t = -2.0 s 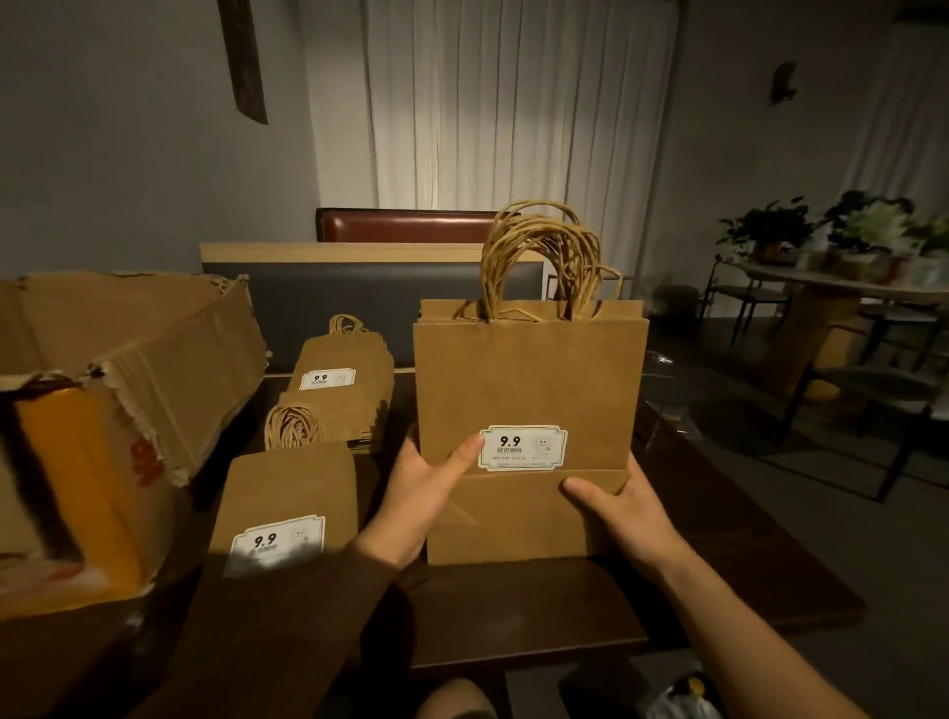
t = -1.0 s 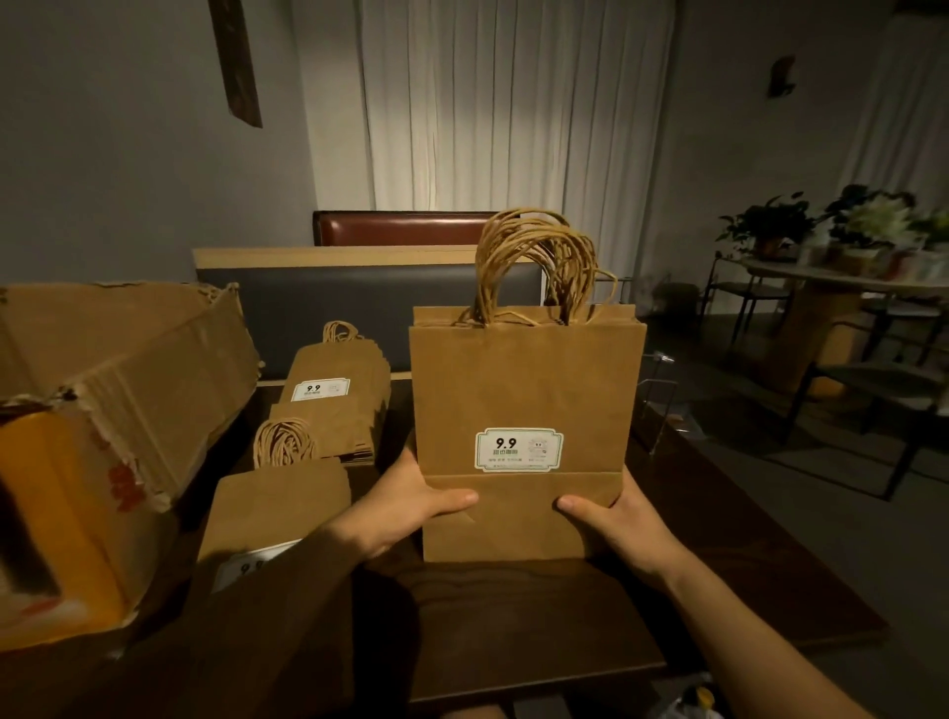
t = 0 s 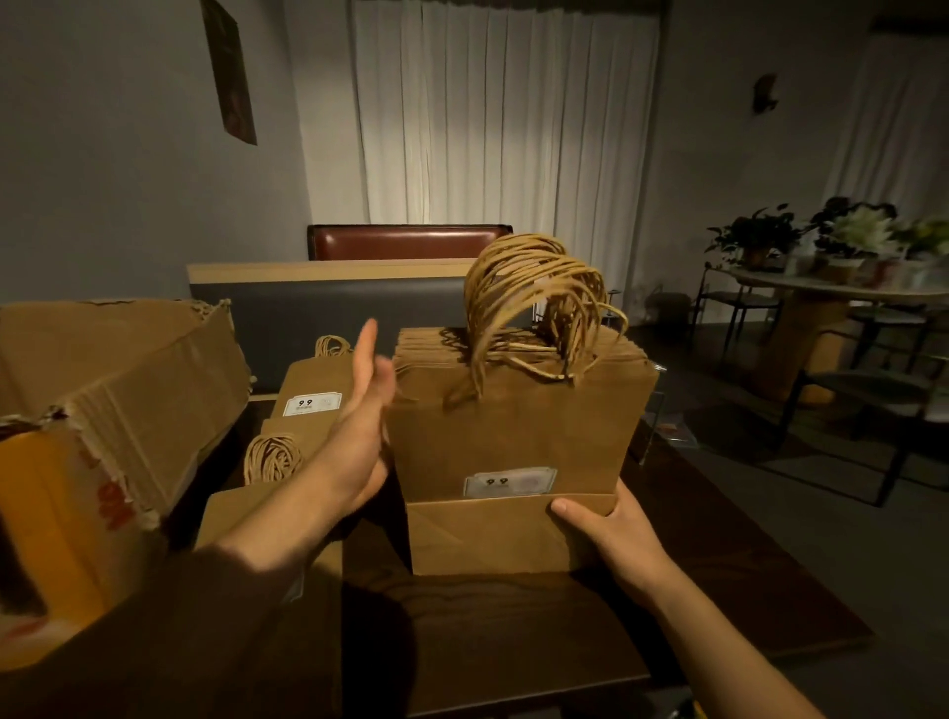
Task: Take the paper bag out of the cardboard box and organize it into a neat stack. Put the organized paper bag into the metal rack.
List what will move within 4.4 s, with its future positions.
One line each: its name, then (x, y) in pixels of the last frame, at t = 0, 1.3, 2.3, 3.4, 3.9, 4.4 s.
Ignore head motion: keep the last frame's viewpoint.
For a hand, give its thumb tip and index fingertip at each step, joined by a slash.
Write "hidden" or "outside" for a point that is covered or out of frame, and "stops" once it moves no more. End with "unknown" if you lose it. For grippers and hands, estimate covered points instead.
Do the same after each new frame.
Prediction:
stack of large brown paper bags: (517, 452) (594, 214) (584, 331) (530, 328) (536, 333) (536, 333)
stack of small brown paper bags: (304, 578) (304, 578) (304, 578) (304, 578) (304, 578) (237, 627)
left hand: (393, 355)/(382, 317) (548, 271)/(523, 246) (545, 360)/(533, 341) (498, 332)/(485, 342) (431, 275)/(408, 273) (240, 572)/(229, 550)
right hand: (552, 510)/(568, 467) (623, 280)/(632, 235) (638, 338)/(619, 349) (588, 336)/(575, 348) (585, 290)/(608, 281) (288, 531)/(323, 551)

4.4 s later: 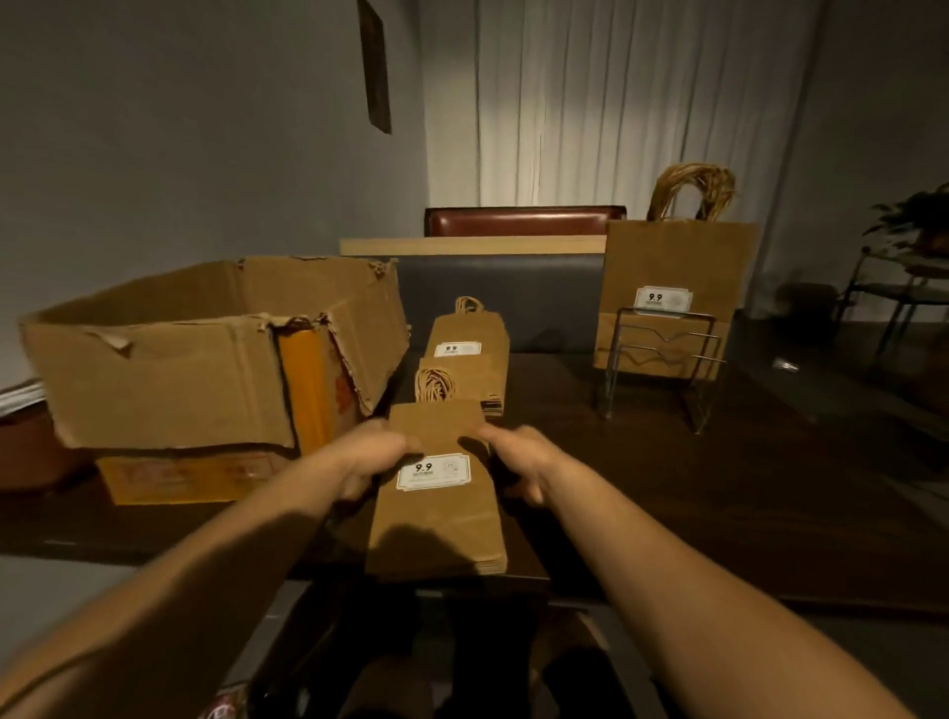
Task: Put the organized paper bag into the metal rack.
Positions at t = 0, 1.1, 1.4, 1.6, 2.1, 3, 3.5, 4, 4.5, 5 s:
stack of small brown paper bags: (436, 482) (510, 412) (511, 410) (551, 354) (697, 219) (674, 329) (664, 334) (669, 332) stops
left hand: (428, 452)/(413, 441) (492, 417)/(475, 400) (509, 475)/(479, 403) (541, 424)/(516, 354) (661, 270)/(656, 243) (658, 315)/(635, 331) (658, 296)/(641, 325) (649, 242)/(641, 257) (485, 297)/(467, 279) (456, 349)/(453, 361)
right hand: (465, 426)/(484, 451) (526, 440)/(540, 409) (523, 474)/(540, 404) (565, 424)/(580, 358) (700, 279)/(708, 231) (691, 330)/(690, 346) (696, 310)/(691, 325) (703, 269)/(703, 281) (579, 255)/(594, 261) (478, 342)/(497, 358)

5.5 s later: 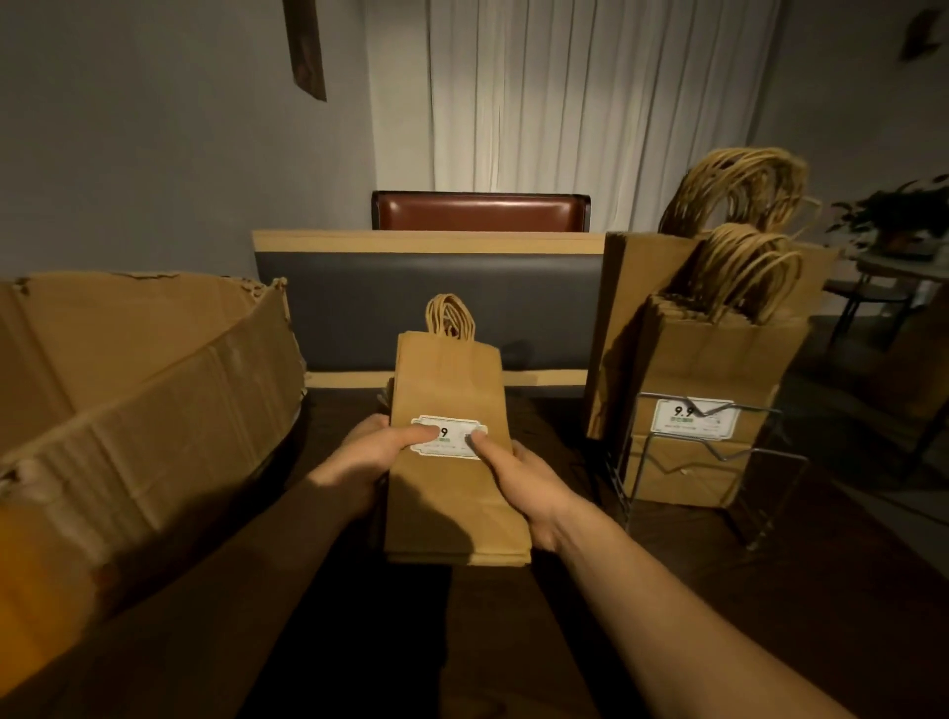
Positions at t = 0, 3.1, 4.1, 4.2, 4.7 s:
thick stack of small brown paper bags: (452, 445) (820, 311) (801, 301) (808, 301) (768, 312)
left hand: (442, 435)/(429, 435) (705, 444)/(681, 383) (699, 421)/(689, 481) (697, 418)/(689, 480) (682, 405)/(682, 461)
right hand: (466, 437)/(473, 445) (795, 422)/(779, 362) (775, 391)/(774, 335) (776, 390)/(775, 337) (751, 391)/(749, 336)

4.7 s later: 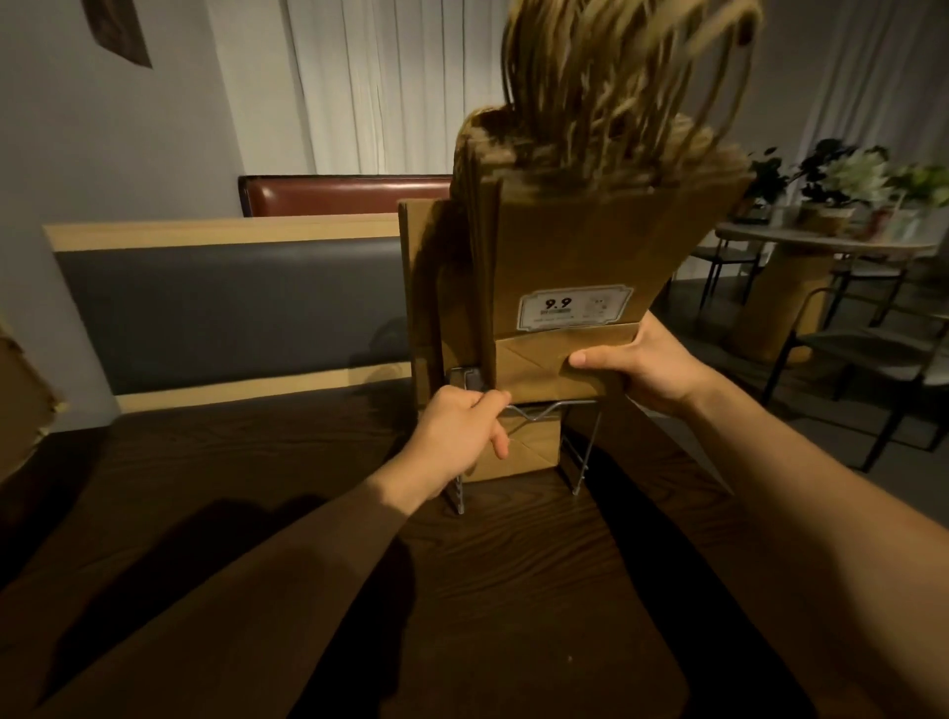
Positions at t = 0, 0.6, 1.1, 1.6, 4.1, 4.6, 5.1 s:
thick stack of small brown paper bags: (581, 279) (587, 305) (581, 312) (564, 313) (528, 412) (518, 391) (519, 385)
left hand: (506, 387)/(508, 450) (502, 453)/(500, 441) (510, 438)/(493, 446) (527, 315)/(479, 278) (469, 359)/(459, 364) (497, 325)/(449, 274) (494, 289)/(466, 247)
right hand: (569, 364)/(572, 306) (568, 390)/(551, 360) (561, 400)/(542, 371) (577, 318)/(563, 303) (560, 457)/(566, 393) (535, 396)/(548, 342) (615, 262)/(563, 266)

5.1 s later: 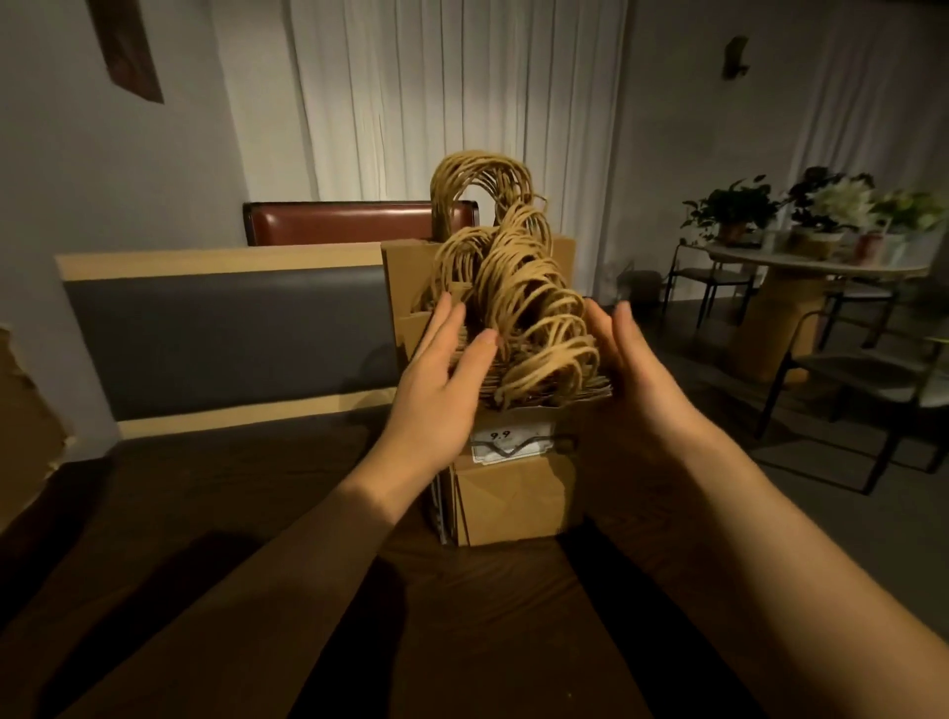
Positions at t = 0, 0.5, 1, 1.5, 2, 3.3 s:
stack of large brown paper bags: (409, 282) (409, 282) (409, 282) (409, 282) (480, 275) (468, 281)
stack of small brown paper bags: (417, 329) (499, 315) (492, 311) (485, 329) (485, 329) (472, 327)
thick stack of small brown paper bags: (516, 422) (510, 431) (496, 432) (496, 432) (496, 432) (473, 434)
left hand: (492, 331)/(465, 289) (464, 290)/(457, 292) (448, 272)/(454, 271) (398, 263)/(380, 269) (414, 248)/(439, 275) (393, 296)/(428, 305)
right hand: (605, 308)/(558, 306) (591, 293)/(548, 308) (553, 264)/(542, 250) (640, 256)/(633, 270) (573, 272)/(545, 294) (555, 299)/(515, 307)

